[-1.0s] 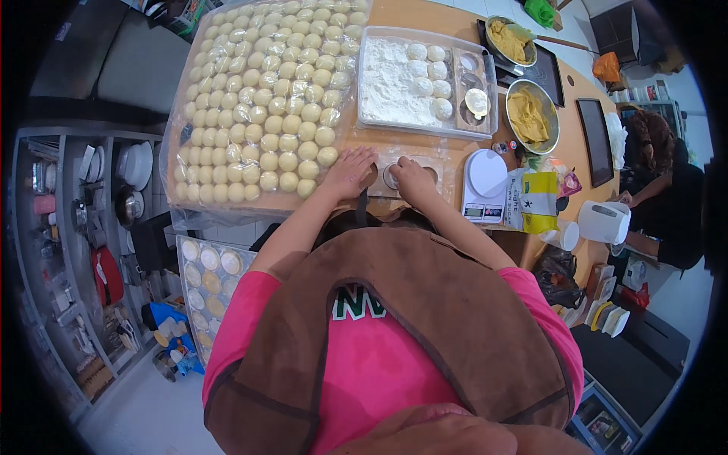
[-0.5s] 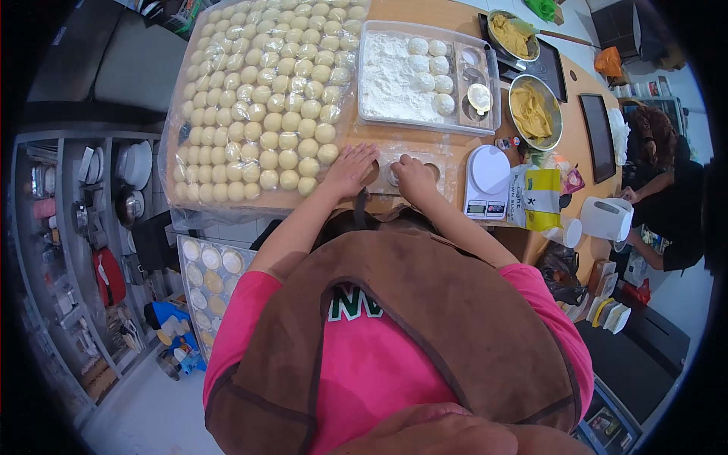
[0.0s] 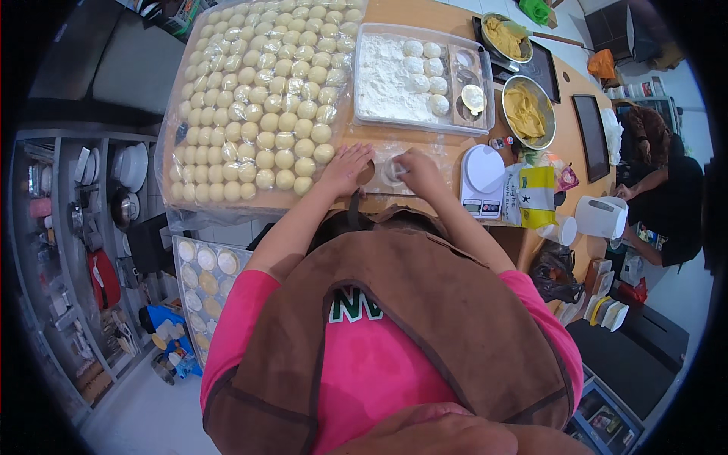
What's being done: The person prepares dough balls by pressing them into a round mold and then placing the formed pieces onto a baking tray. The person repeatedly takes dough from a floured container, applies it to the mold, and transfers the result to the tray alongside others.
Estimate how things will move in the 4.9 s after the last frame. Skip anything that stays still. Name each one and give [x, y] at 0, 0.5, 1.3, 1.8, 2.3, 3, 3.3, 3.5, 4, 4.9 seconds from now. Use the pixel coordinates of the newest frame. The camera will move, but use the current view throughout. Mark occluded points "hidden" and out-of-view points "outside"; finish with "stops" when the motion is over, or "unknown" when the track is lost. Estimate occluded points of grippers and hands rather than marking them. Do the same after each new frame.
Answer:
small clear round dough press: [396, 171] [390, 173] [392, 176] [408, 161] [391, 173] [392, 173] [404, 162] [391, 173] stops

